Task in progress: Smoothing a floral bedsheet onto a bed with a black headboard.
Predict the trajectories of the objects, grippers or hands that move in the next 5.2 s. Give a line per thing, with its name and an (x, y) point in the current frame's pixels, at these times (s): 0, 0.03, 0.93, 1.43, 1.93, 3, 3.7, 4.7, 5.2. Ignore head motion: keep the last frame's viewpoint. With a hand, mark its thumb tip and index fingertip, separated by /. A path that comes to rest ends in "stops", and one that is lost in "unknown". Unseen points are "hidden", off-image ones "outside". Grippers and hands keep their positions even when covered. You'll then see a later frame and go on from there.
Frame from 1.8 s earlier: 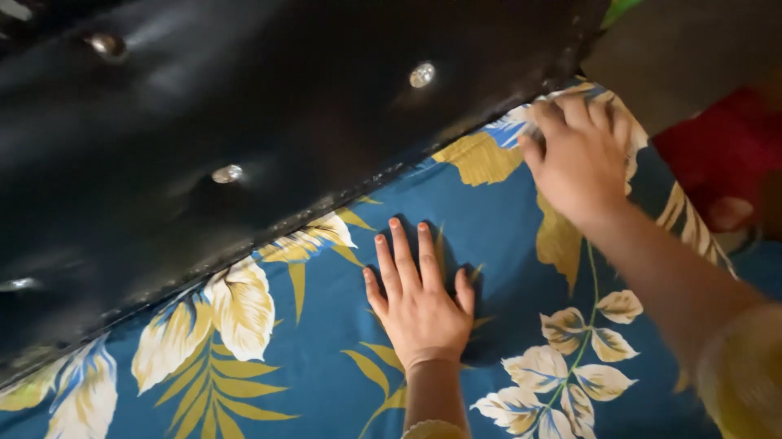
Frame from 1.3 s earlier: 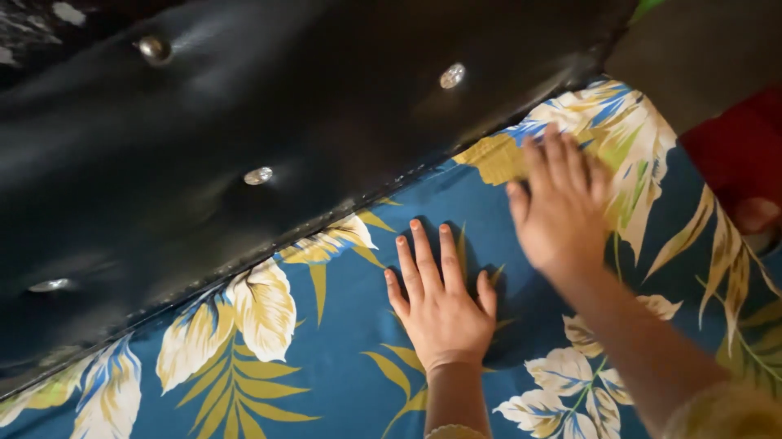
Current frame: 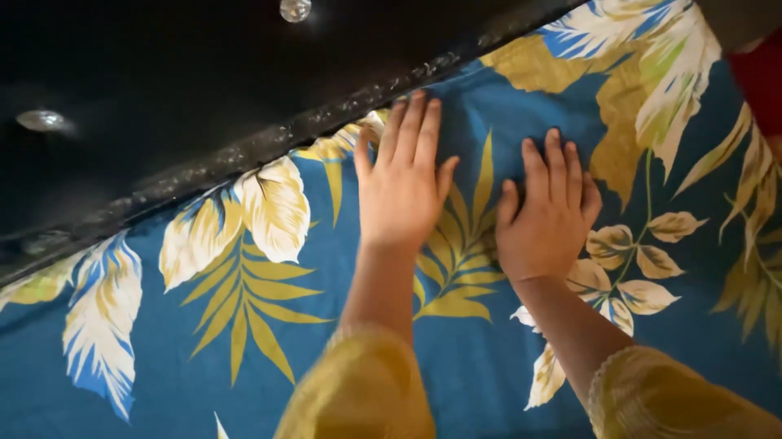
blue floral bedsheet: (452, 274) (451, 275) (408, 287) (388, 293) (374, 303) (455, 419) (403, 430) (414, 339) (382, 420)
left hand: (454, 157)/(431, 100) (457, 171)/(434, 114) (392, 197)/(343, 156) (376, 173)/(320, 142) (480, 241)/(429, 197) (443, 278)/(405, 244) (394, 333)/(359, 291) (422, 354)/(385, 309) (423, 360)/(383, 316)
right hand: (510, 182)/(529, 143) (510, 182)/(530, 143) (510, 182)/(530, 144) (509, 182)/(528, 152) (511, 182)/(531, 149) (554, 243)/(572, 215) (439, 360)/(441, 324) (448, 350)/(451, 305) (446, 359)/(449, 316)

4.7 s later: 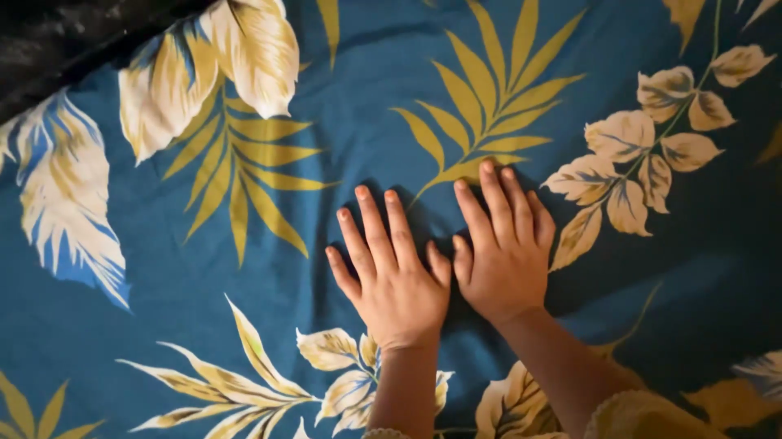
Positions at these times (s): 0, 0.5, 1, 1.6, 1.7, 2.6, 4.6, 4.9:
blue floral bedsheet: (422, 226) (390, 309) (359, 333) (328, 298) (326, 294) (282, 298) (161, 333) (132, 340)
left hand: (431, 241)/(388, 195) (432, 247)/(387, 198) (445, 237)/(393, 186) (345, 116)/(270, 28) (348, 108)/(269, 15) (372, 213)/(309, 161) (38, 200)/outside outside
right hand: (458, 236)/(463, 186) (458, 243)/(464, 195) (460, 246)/(463, 202) (454, 252)/(455, 206) (455, 251)/(457, 206) (451, 260)/(453, 213) (113, 142)/(129, 131) (81, 223)/(26, 188)

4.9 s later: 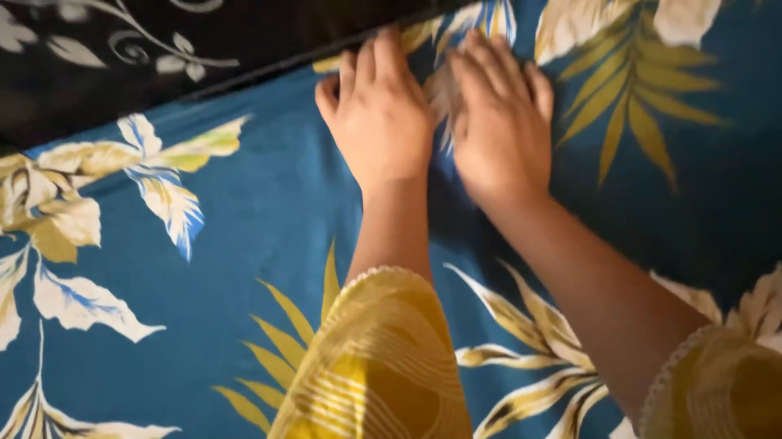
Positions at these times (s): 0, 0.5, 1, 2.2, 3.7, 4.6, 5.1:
blue floral bedsheet: (440, 250) (438, 226) (360, 220) (340, 273) (89, 338) (175, 303) (129, 308)
left hand: (402, 66)/(385, 26) (404, 73)/(393, 55) (336, 165)/(261, 113) (328, 154)/(259, 103) (136, 163)/(95, 126) (126, 151)/(113, 130) (121, 196)/(43, 150)
right hand: (467, 103)/(453, 50) (443, 84)/(440, 36) (436, 91)/(435, 37) (442, 91)/(436, 43) (175, 179)/(124, 141) (157, 150)/(142, 119) (178, 155)/(142, 114)

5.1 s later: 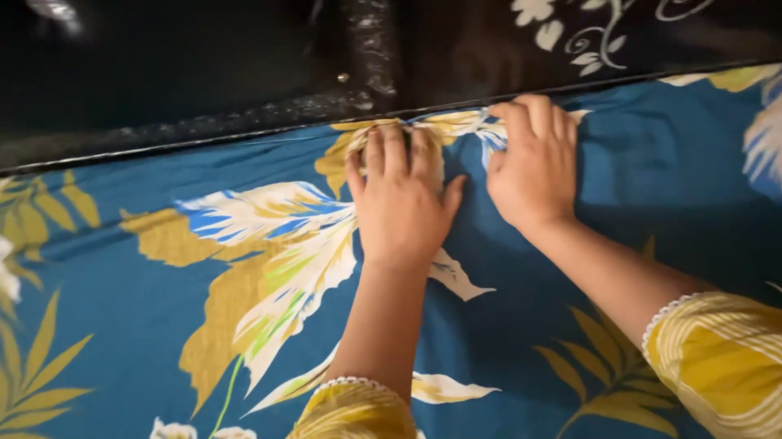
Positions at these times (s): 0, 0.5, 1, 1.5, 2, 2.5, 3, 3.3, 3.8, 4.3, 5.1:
blue floral bedsheet: (434, 274) (350, 278) (379, 276) (379, 288) (395, 263) (399, 242) (316, 234) (307, 249) (316, 279) (343, 301) (280, 301)
left hand: (462, 175)/(419, 125) (459, 163)/(417, 121) (387, 176)/(333, 130) (377, 153)/(342, 146) (380, 165)/(340, 124) (378, 167)/(339, 127) (380, 169)/(344, 134) (379, 166)/(339, 132) (383, 168)/(352, 127) (339, 162)/(341, 127) (304, 176)/(264, 138)
right hand: (501, 149)/(497, 110) (509, 150)/(498, 113) (512, 150)/(501, 113) (510, 153)/(502, 121) (515, 152)/(505, 112) (512, 145)/(503, 105) (382, 162)/(374, 122) (374, 159)/(363, 124) (356, 146)/(366, 141) (376, 165)/(355, 131) (342, 169)/(315, 135)

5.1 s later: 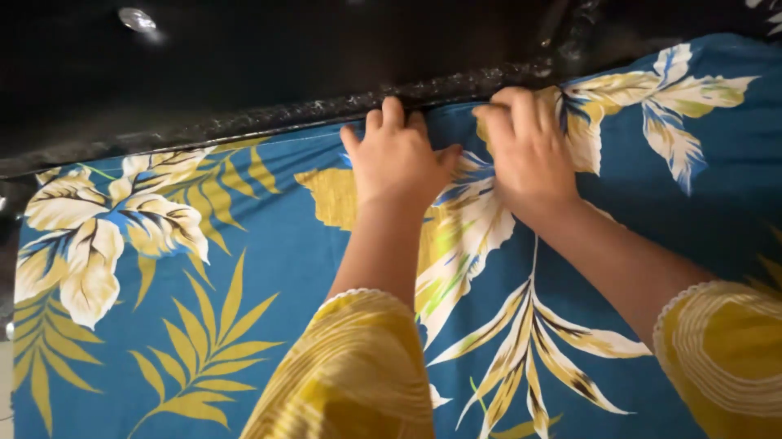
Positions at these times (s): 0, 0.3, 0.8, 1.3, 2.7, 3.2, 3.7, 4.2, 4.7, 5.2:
blue floral bedsheet: (434, 268) (433, 257) (439, 248) (432, 249) (360, 230) (351, 287) (354, 273) (342, 285) (351, 273) (359, 253)
left hand: (455, 150)/(412, 113) (448, 139)/(416, 113) (431, 149)/(412, 113) (426, 141)/(395, 112) (347, 182)/(311, 141) (339, 185)/(307, 144) (337, 186)/(306, 144) (335, 193)/(304, 149) (341, 191)/(307, 146) (344, 188)/(311, 144)
right hand: (501, 141)/(479, 108) (453, 137)/(447, 111) (457, 148)/(450, 108) (444, 141)/(443, 107) (446, 158)/(441, 113) (446, 156)/(439, 131) (441, 158)/(435, 125) (442, 160)/(428, 125) (446, 159)/(433, 124) (449, 156)/(439, 119)

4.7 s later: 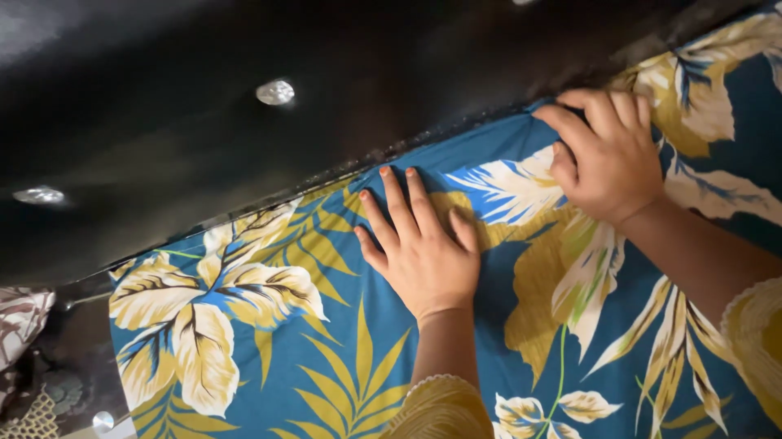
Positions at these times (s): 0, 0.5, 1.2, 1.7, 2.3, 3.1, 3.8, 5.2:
blue floral bedsheet: (489, 293) (493, 271) (496, 261) (483, 314) (418, 347) (422, 323) (421, 316) (416, 313)
left hand: (454, 209)/(408, 169) (457, 205)/(410, 166) (459, 203)/(413, 164) (456, 216)/(406, 173) (349, 258)/(298, 218) (383, 234)/(352, 193) (378, 231)/(351, 192) (367, 219)/(350, 184)
right hand: (557, 150)/(540, 116) (560, 146)/(545, 109) (562, 146)/(546, 107) (550, 149)/(535, 122) (392, 223)/(390, 184) (383, 196)/(391, 185) (376, 206)/(373, 179) (370, 206)/(361, 184)

